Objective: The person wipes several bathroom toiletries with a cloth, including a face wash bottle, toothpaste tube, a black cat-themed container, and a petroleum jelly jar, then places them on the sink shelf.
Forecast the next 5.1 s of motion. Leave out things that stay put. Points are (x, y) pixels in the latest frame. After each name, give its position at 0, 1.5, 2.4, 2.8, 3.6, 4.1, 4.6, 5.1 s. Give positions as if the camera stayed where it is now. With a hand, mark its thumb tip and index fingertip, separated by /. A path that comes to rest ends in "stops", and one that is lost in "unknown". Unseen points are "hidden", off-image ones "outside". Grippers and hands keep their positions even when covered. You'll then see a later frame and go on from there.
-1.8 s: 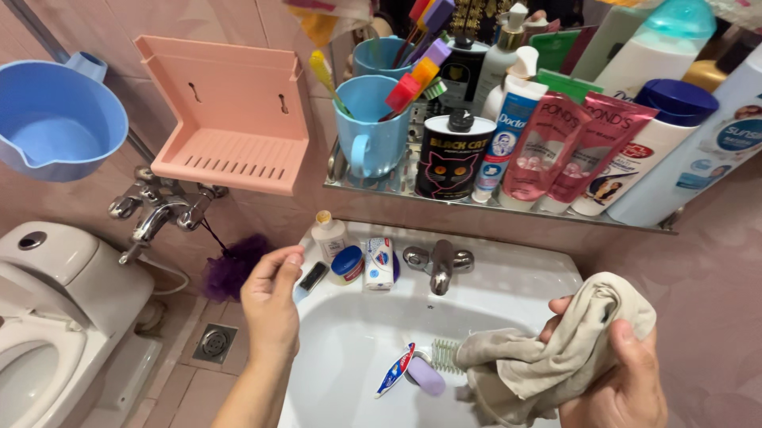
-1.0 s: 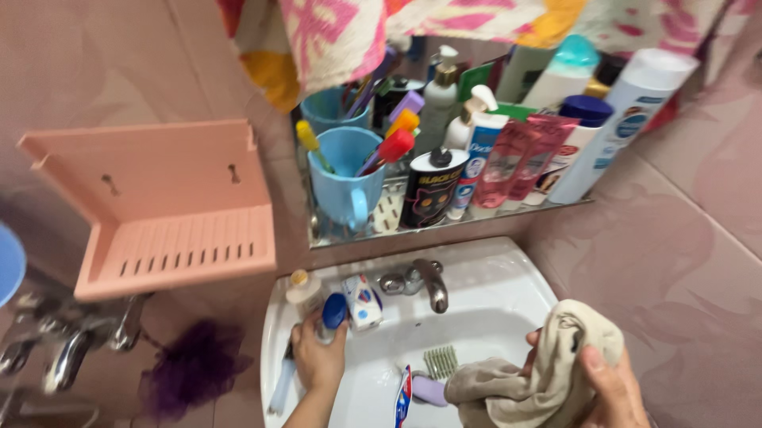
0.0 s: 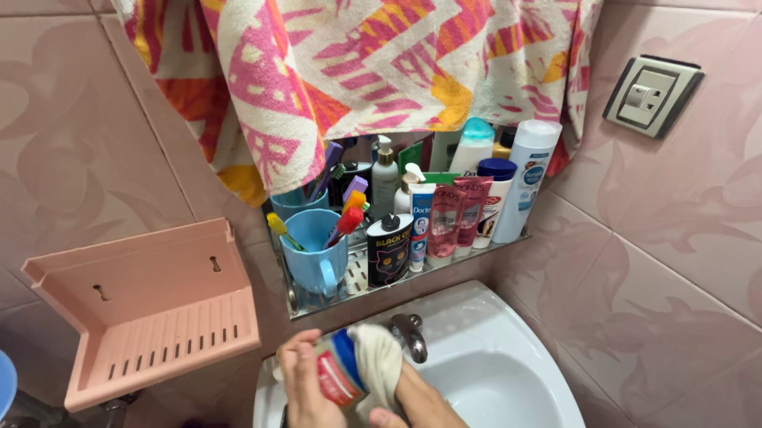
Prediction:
petroleum jelly jar with blue lid: (335, 371) (497, 327) (573, 320) (577, 293) (563, 259) (555, 270) (524, 290) (498, 283)
beige cloth: (377, 369) (544, 332) (588, 327) (570, 325) (556, 322) (557, 322) (543, 314) (544, 315)
left hand: (301, 345)/(319, 333) (500, 346)/(463, 309) (602, 348)/(562, 299) (590, 327)/(571, 286) (569, 269)/(554, 242) (572, 287)/(534, 255) (538, 295)/(476, 273) (485, 282)/(457, 263)
right hand: (375, 412)/(375, 348) (577, 295)/(527, 279) (612, 295)/(542, 285) (576, 264)/(542, 271) (569, 259)/(531, 258) (561, 269)/(532, 268) (550, 277)/(524, 272) (545, 286)/(505, 259)

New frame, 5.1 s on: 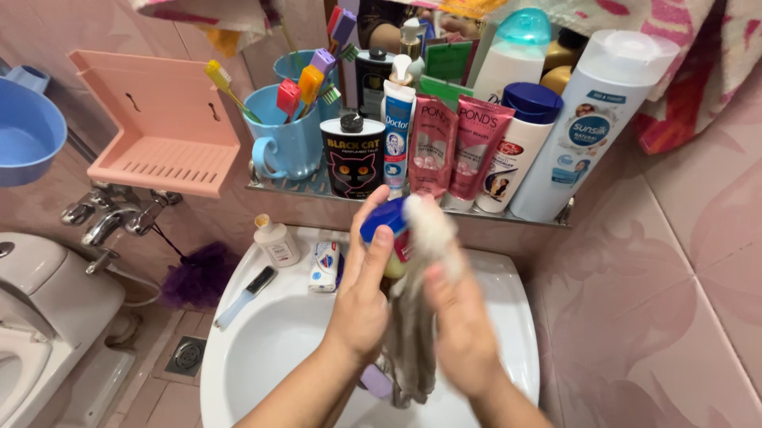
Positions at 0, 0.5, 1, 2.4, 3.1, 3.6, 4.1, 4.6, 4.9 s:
petroleum jelly jar with blue lid: (391, 238) (389, 245) (382, 251) (402, 286) (397, 288) (403, 296) stops
beige cloth: (417, 303) (418, 261) (447, 302) (448, 306) (414, 293) (416, 288) stops
left hand: (367, 227)/(379, 195) (360, 233)/(394, 207) (354, 224)/(380, 209) (378, 243)/(413, 252) (371, 243)/(406, 249) (375, 247)/(412, 254) (379, 250)/(414, 257) stops
right hand: (434, 269)/(426, 215) (414, 293)/(409, 249) (459, 269)/(470, 252) (422, 295)/(436, 282) (418, 317)/(421, 288) (427, 300)/(426, 279) (434, 299)/(432, 274) (427, 302)/(429, 281) (432, 296)/(432, 275)

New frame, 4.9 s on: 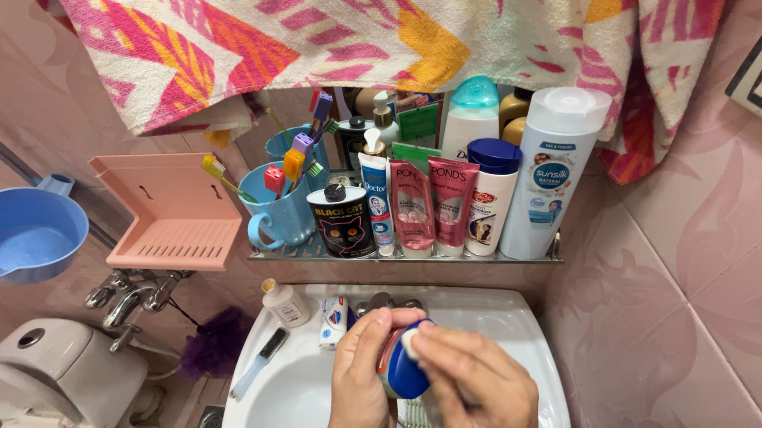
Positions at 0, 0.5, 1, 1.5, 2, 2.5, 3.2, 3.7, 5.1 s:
beige cloth: (412, 345) (421, 338) (424, 340) (435, 395) (426, 412) (427, 418) (437, 416) (422, 426) (450, 415)
left hand: (378, 314)/(410, 315) (378, 314)/(409, 314) (376, 313)/(407, 312) (370, 311)/(406, 312) (373, 308)/(422, 308) (363, 311)/(417, 315) (364, 317)/(420, 321) (362, 312)/(416, 315) (363, 312)/(425, 318)
right hand: (425, 355)/(420, 334) (432, 351)/(428, 328) (433, 352)/(430, 329) (438, 345)/(432, 320) (422, 360)/(417, 339) (431, 350)/(424, 330) (442, 341)/(436, 319) (414, 383)/(411, 364) (445, 348)/(437, 327)

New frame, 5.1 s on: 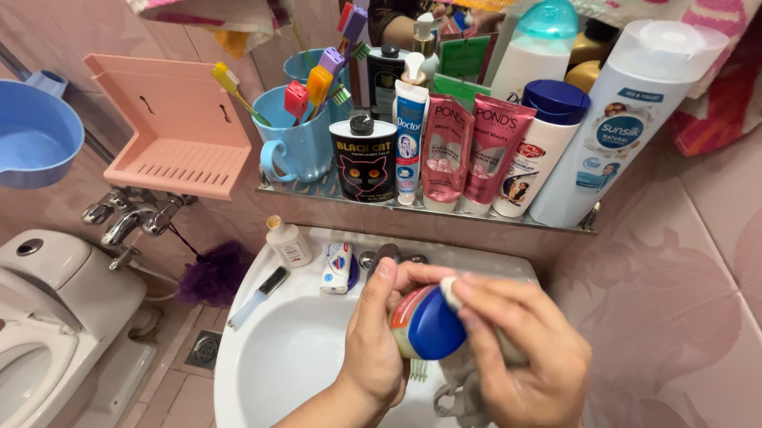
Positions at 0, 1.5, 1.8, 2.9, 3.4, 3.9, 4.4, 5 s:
petroleum jelly jar with blue lid: (426, 322) (412, 310) stops
beige cloth: (468, 378) (443, 366) (484, 360) stops
left hand: (379, 261)/(445, 276) (350, 261)/(430, 263) (322, 263)/(431, 250) (309, 267)/(427, 254) (312, 265)/(428, 253) (320, 261)/(431, 253) stops
right hand: (469, 310)/(464, 286) (439, 345)/(440, 322) (527, 302)/(531, 290) (516, 302)/(521, 288) unknown

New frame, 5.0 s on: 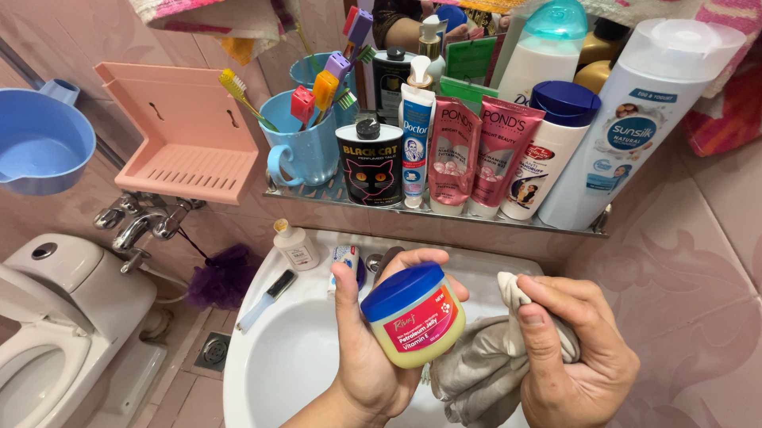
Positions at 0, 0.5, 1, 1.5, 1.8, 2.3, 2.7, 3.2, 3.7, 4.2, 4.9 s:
petroleum jelly jar with blue lid: (414, 316) (430, 326) (419, 304) (400, 301) (399, 299) (431, 302) (416, 329) (361, 296) (326, 317) (258, 279) (230, 278)
beige cloth: (491, 360) (478, 375) (404, 333) (468, 357) (392, 343) (439, 368) (460, 377) (421, 372) (345, 347) (223, 327) (153, 310)
left hand: (329, 264)/(436, 257) (375, 276)/(444, 272) (369, 266)/(429, 270) (328, 264)/(408, 255) (331, 266)/(406, 257) (434, 279)/(447, 269) (402, 281)/(429, 280) (310, 251)/(354, 251) (289, 261)/(330, 277) (213, 240)/(277, 247) (190, 243)/(250, 244)
right hand: (524, 304)/(527, 288) (484, 316)/(485, 293) (409, 363)/(408, 342) (456, 318)/(453, 294) (400, 370)/(395, 351) (440, 346)/(441, 325) (471, 321)/(468, 300) (429, 347)/(428, 328) (344, 324)/(343, 305) (238, 306)/(229, 282) (178, 298)/(162, 276)

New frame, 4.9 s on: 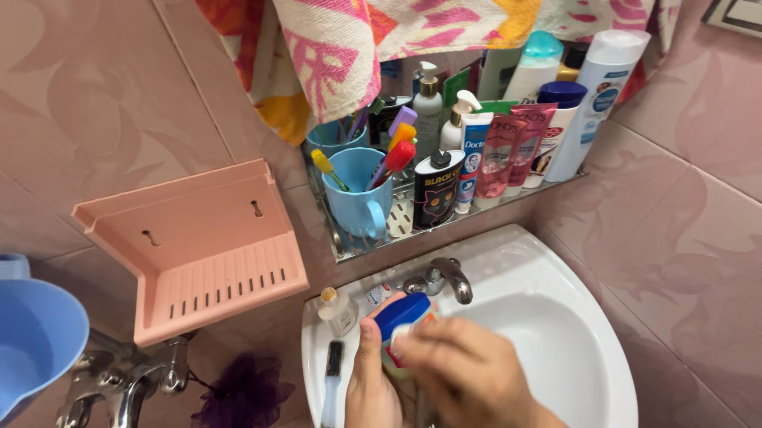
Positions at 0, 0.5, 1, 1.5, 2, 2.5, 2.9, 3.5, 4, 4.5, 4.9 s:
petroleum jelly jar with blue lid: (407, 333) (412, 340) (445, 344) (450, 325) (452, 325) (417, 309) (418, 336) (414, 327) (485, 319) (568, 305) (619, 303)
beige cloth: (414, 383) (478, 370) (488, 374) (453, 343) (495, 368) (485, 367) (459, 377) (430, 367) (549, 369) (650, 333) (709, 328)
left hand: (352, 323)/(395, 298) (429, 354)/(411, 288) (456, 371)/(455, 298) (457, 354)/(454, 284) (457, 354)/(456, 284) (410, 301)/(415, 267) (391, 304)/(418, 298) (374, 305)/(395, 282) (455, 305)/(462, 293) (526, 284)/(547, 260) (583, 288)/(587, 262)
right hand: (415, 363)/(409, 346) (484, 316)/(476, 296) (466, 337)/(458, 313) (462, 364)/(458, 342) (481, 337)/(475, 315) (480, 331)/(476, 310) (459, 339)/(454, 314) (432, 377)/(436, 351) (537, 336)/(541, 314) (627, 307)/(634, 285) (670, 304)/(682, 279)

